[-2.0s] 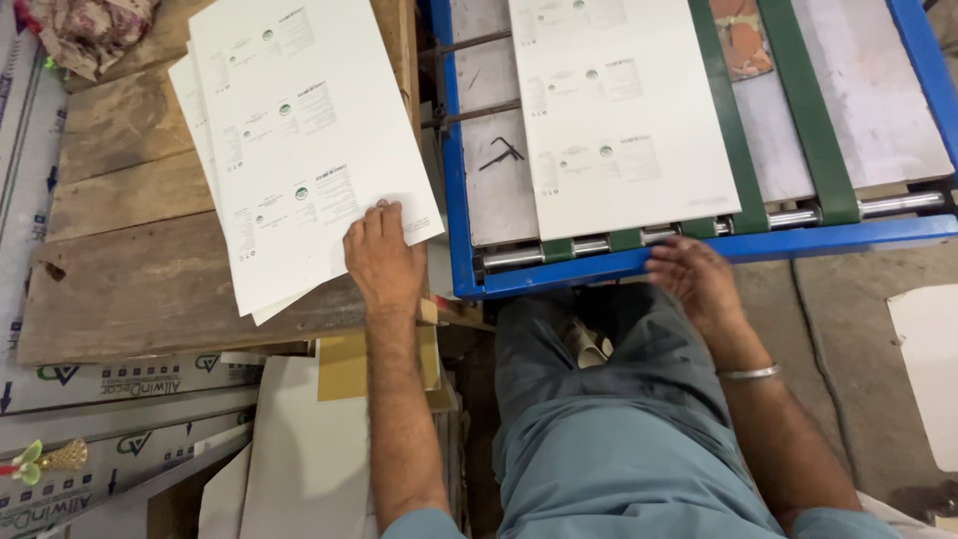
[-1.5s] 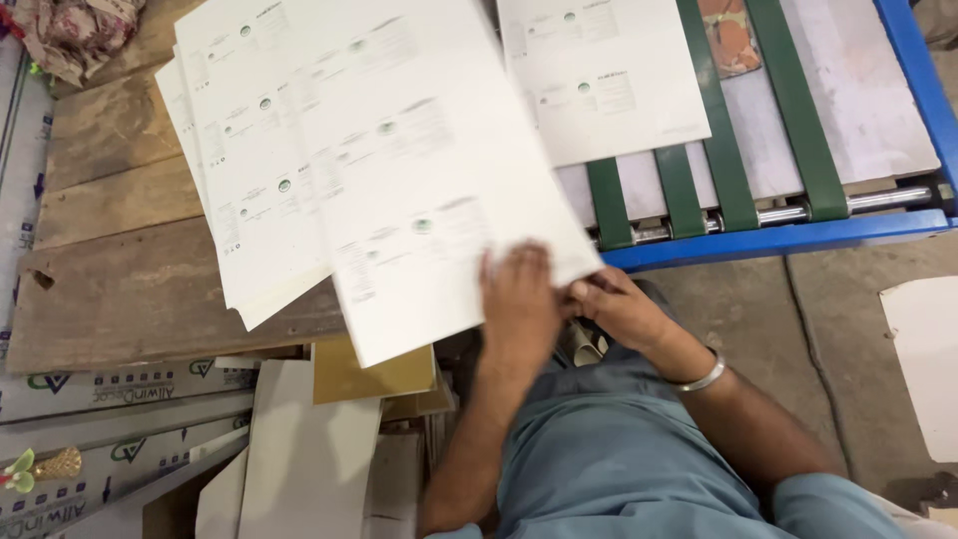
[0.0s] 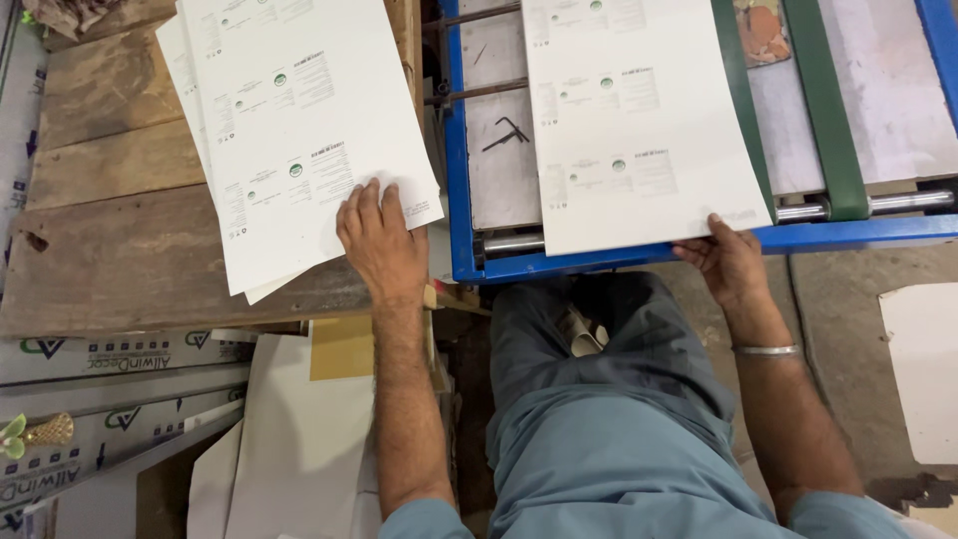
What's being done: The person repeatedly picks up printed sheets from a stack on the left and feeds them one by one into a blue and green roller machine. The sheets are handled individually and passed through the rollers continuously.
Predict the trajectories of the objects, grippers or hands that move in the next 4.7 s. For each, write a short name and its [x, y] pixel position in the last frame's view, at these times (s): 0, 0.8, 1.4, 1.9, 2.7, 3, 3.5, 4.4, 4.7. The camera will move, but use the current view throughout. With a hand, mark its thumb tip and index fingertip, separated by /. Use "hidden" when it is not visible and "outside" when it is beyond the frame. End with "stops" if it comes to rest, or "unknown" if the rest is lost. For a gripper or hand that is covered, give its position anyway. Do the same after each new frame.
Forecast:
white printed sheet: [641, 93] [620, 50] hidden hidden hidden hidden hidden hidden hidden
white printed sheet: [307, 105] [420, 159] [649, 122] [626, 143] [624, 69] [624, 69] hidden hidden hidden
white printed sheet: hidden [279, 101] [279, 101] [279, 101] [343, 122] [455, 136] [664, 121] [631, 100] [622, 95]
white printed sheet: hidden hidden hidden hidden hidden [283, 102] [283, 102] [283, 102] [285, 168]
left hand: [419, 213]/[392, 184] [553, 275]/[544, 236] [413, 217]/[389, 186] [396, 229]/[382, 208] [450, 235]/[446, 218] [588, 294]/[570, 249] [416, 208]/[399, 184] [423, 212]/[399, 181] [400, 198]/[393, 174]
right hand: [713, 216]/[697, 214] [585, 267]/[561, 249] [761, 234]/[772, 216] [730, 257]/[739, 244] [634, 267]/[610, 251] [614, 240]/[604, 229] [769, 249]/[778, 230] [700, 240]/[687, 235] [653, 260]/[633, 251]

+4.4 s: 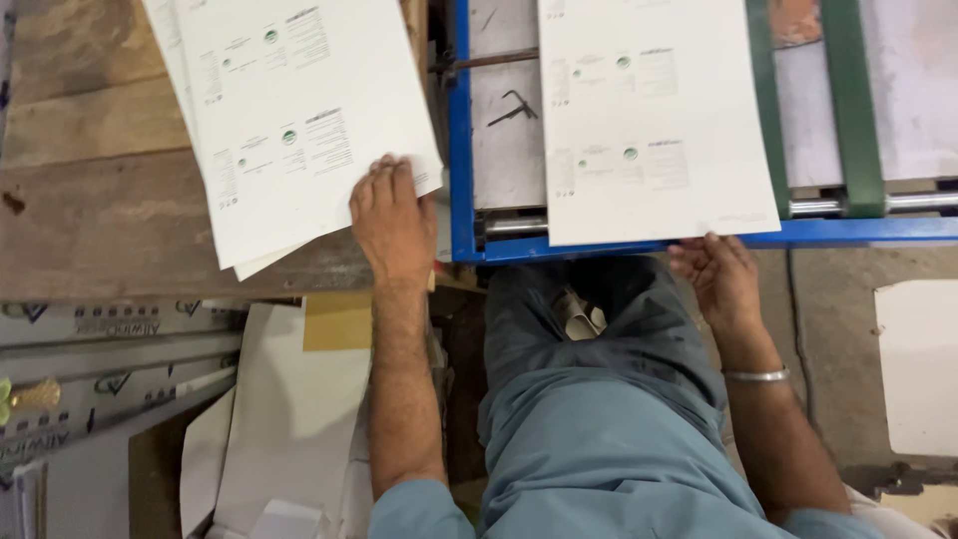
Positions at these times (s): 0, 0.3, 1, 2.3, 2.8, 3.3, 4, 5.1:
white printed sheet: [302, 75] [292, 143] [617, 120] [656, 78] [656, 78] hidden hidden hidden
white printed sheet: hidden hidden [307, 124] [321, 99] [516, 94] [664, 111] [660, 128] [679, 60]
white printed sheet: hidden hidden hidden hidden [303, 103] [303, 103] [303, 103] [487, 120]
left hand: [430, 192]/[407, 157] [408, 176]/[401, 150] [456, 172]/[409, 130] [405, 206]/[399, 168] [606, 281]/[588, 226] [427, 204]/[388, 167] [423, 203]/[401, 177] [558, 262]/[530, 209]
right hand: [713, 234]/[700, 228] [665, 253]/[645, 243] [765, 216]/[772, 186] [714, 227]/[695, 226] [633, 239]/[621, 212] [750, 256]/[765, 230] [746, 268]/[756, 248] [664, 218]/[666, 191]

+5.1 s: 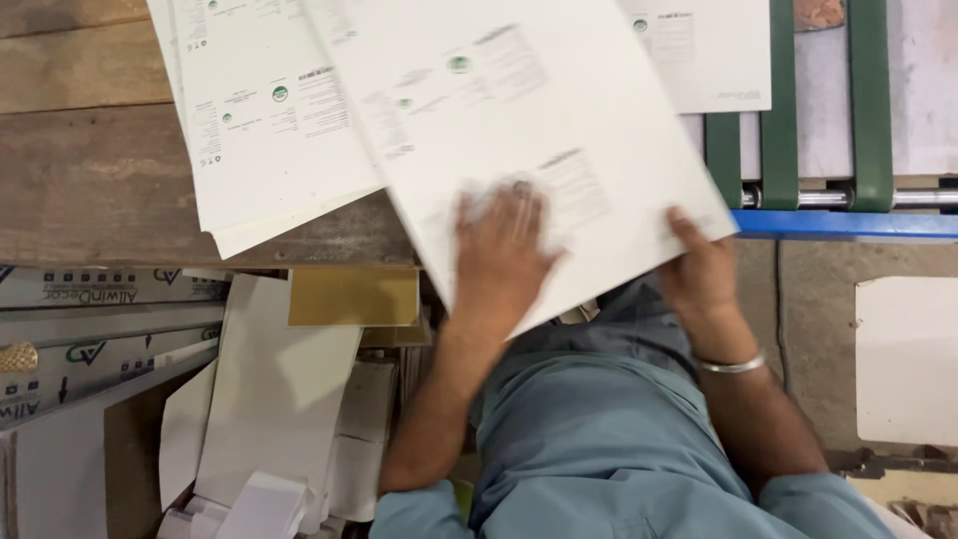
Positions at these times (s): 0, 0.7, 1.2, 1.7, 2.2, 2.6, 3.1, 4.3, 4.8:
white printed sheet: [501, 97] [676, 144] [671, 98] [683, 52] [683, 52] hidden hidden hidden hidden
white printed sheet: [269, 75] [269, 75] [269, 75] [306, 61] [478, 106] [677, 94] [669, 138] [683, 20] [671, 10]
white printed sheet: hidden hidden hidden hidden [303, 55] [303, 55] [303, 55] [303, 55] [369, 67]
left hand: [562, 252]/[536, 194] [414, 179]/[393, 151] [417, 179]/[396, 155] [400, 176]/[395, 150] [599, 280]/[582, 225] [427, 180]/[383, 135] [413, 189]/[388, 160] [432, 188]/[406, 161] [455, 201]/[448, 170]
right hand: [673, 212]/[677, 184] [760, 306]/[768, 289] [751, 236]/[762, 219] [676, 245]/[655, 235] [638, 235]/[632, 210] [778, 231]/[793, 209] [755, 296]/[762, 281] [755, 80]/[730, 78] [636, 220]/[613, 197]

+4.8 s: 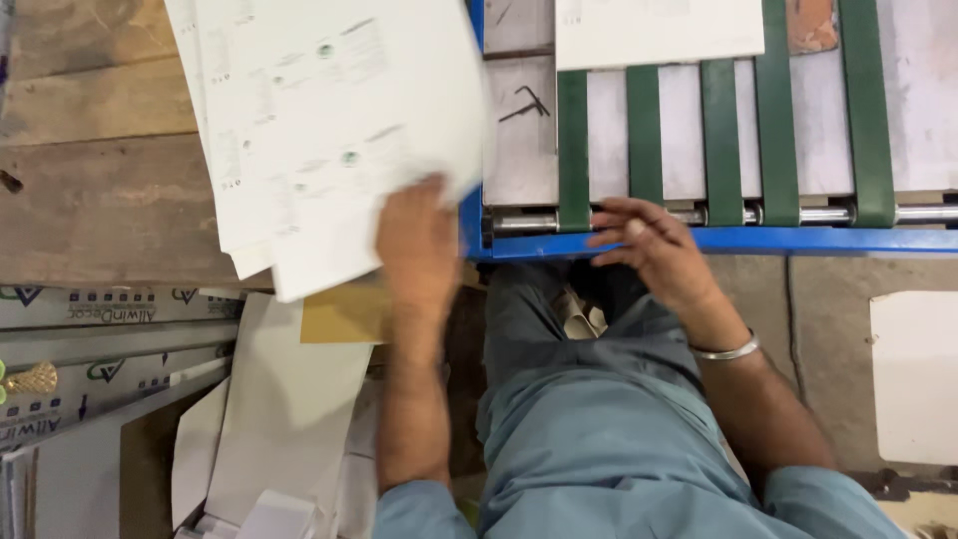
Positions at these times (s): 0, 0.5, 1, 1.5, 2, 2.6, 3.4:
white printed sheet: [359, 90] [650, 73] [659, 66] [669, 42] [669, 42] hidden hidden
white printed sheet: [228, 105] [228, 105] [228, 105] [313, 82] [482, 107] [665, 149] [661, 57]
left hand: [454, 212]/[446, 182] [456, 206]/[414, 161] [422, 198]/[409, 172] [415, 196]/[412, 166] [581, 271]/[563, 217] [430, 194]/[411, 159] [431, 195]/[419, 174]
right hand: [633, 226]/[610, 204] [755, 194]/[780, 166] [738, 189]/[762, 169] [657, 209]/[636, 201] [670, 225]/[656, 212] [767, 304]/[759, 295] [722, 215]/[706, 207]

